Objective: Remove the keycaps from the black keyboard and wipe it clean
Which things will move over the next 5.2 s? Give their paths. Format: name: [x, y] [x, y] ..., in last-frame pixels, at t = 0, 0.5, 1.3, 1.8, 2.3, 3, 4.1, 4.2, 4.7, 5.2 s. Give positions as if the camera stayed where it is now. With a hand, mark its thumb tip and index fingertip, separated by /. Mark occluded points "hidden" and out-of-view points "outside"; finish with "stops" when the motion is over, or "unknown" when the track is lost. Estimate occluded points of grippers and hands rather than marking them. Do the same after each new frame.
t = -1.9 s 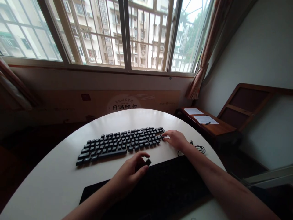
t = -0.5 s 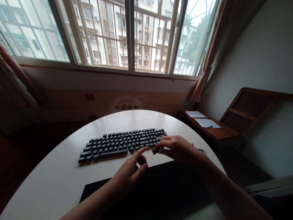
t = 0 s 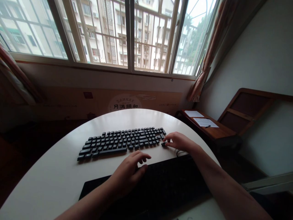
wire keycap puller: hidden hidden [215, 166] [227, 170] [226, 169] [226, 171] [230, 180] [231, 179] [235, 175] [173, 168]
black keycap: hidden hidden hidden hidden hidden hidden hidden hidden [218, 181] [150, 166]
left hand: [145, 166]/[151, 160] [145, 168]/[151, 162] [151, 179]/[156, 173] [152, 182]/[157, 173] [151, 182]/[157, 172] [152, 182]/[157, 172] [152, 181]/[157, 172] [152, 181]/[158, 172] [152, 182]/[157, 173] [150, 167]/[151, 167]
right hand: [166, 145]/[164, 143] [165, 143]/[162, 141] [215, 157]/[210, 164] [217, 158]/[219, 173] [213, 159]/[218, 174] [215, 162]/[218, 177] [217, 169]/[219, 185] [219, 169]/[221, 185] [231, 163]/[229, 178] [159, 171]/[164, 176]

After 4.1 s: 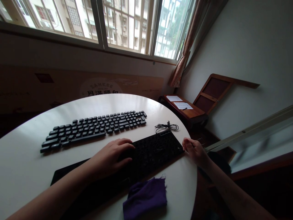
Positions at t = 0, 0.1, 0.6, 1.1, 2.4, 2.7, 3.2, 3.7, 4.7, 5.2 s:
wire keycap puller: [192, 144] [193, 143] [196, 140] [145, 141] hidden hidden hidden hidden [133, 154] hidden
black keycap: hidden hidden [185, 146] [124, 144] [143, 118] [150, 122] [146, 122] stops
left hand: [131, 158]/[136, 150] [131, 158]/[136, 150] [131, 159]/[135, 151] [125, 145]/[128, 146] [124, 145]/[127, 144] [124, 148]/[127, 146] [124, 149]/[128, 147] [123, 150]/[127, 148] [127, 152]/[121, 154] [125, 153]/[119, 154]
right hand: [184, 138]/[186, 149] [186, 138]/[186, 149] [194, 132]/[192, 143] [129, 145]/[137, 149] [145, 122]/[142, 120] [151, 124]/[149, 123] [148, 124]/[145, 121] [146, 118]/[145, 117] [138, 159]/[129, 163] outside

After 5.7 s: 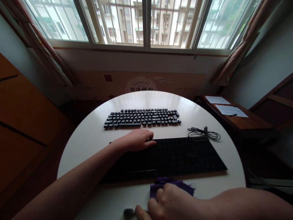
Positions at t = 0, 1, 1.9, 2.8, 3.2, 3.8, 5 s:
purple cloth: [168, 186] [172, 188] [160, 136] [73, 148] [101, 151] [106, 150] [101, 148]
left hand: [155, 144]/[150, 143] [156, 144]/[151, 143] [156, 131]/[157, 129] [75, 126]/[87, 132] [113, 149]/[113, 148] [117, 145]/[113, 146] [109, 145]/[111, 144]
right hand: outside/[135, 212] [173, 182]/[178, 185] [163, 138]/[163, 136] [172, 128]/[171, 128] [170, 130]/[168, 131] [163, 136]/[162, 137] [163, 139]/[160, 140]

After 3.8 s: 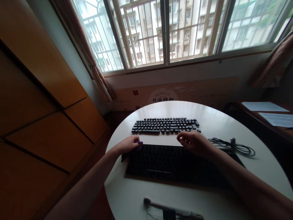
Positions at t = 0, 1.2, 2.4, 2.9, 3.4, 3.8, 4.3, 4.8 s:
purple cloth: [134, 149] [130, 146] [141, 144] [141, 145] [145, 145] [146, 142] [120, 147] [133, 153]
left hand: [142, 145]/[139, 145] [136, 144]/[137, 144] [144, 146]/[146, 146] [146, 146]/[147, 146] [147, 148]/[149, 147] [149, 144]/[149, 144] [127, 135]/[128, 138] [131, 155]/[136, 151]
right hand: [180, 141]/[179, 142] [180, 144]/[177, 145] [179, 144]/[177, 145] [179, 151]/[175, 150] stops

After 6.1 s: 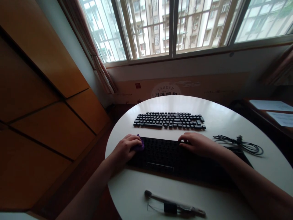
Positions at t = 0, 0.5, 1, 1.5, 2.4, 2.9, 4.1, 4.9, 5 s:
purple cloth: [139, 145] [134, 142] [124, 161] [134, 166] [175, 174] [209, 182] [226, 122] [198, 154] [199, 160]
left hand: [137, 148]/[143, 146] [131, 146]/[134, 141] [127, 175]/[134, 159] [134, 178]/[143, 167] [174, 179]/[181, 181] [204, 194]/[202, 189] [163, 121]/[163, 124] [153, 141]/[151, 139] [153, 141]/[151, 139]
right hand: [182, 144]/[179, 144] [182, 145]/[179, 144] [182, 145]/[179, 144] [181, 145]/[180, 144] [182, 144]/[179, 142] [183, 142]/[179, 141] [216, 127]/[213, 121] [209, 167]/[204, 170] [210, 176]/[208, 182]

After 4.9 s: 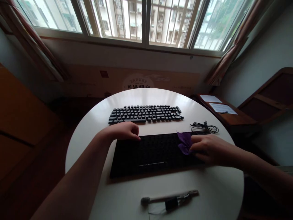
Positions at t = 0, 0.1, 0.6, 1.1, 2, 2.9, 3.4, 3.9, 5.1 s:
purple cloth: [185, 143] [187, 148] [193, 128] [171, 137] [118, 146] [161, 141] [183, 141] [157, 130] [146, 133]
left hand: [140, 139]/[135, 138] [140, 140]/[136, 138] [129, 136]/[124, 136] [125, 141]/[122, 140] [124, 141]/[118, 141] [126, 141]/[119, 139] [127, 140]/[119, 139] [126, 141]/[121, 141] [124, 142]/[120, 142]
right hand: [196, 153]/[192, 156] [199, 160]/[198, 166] [197, 127]/[199, 130] [175, 138]/[173, 140] [121, 151]/[117, 153] [170, 145]/[168, 150] [193, 143]/[192, 147] [154, 131]/[162, 133] [147, 130]/[141, 132]

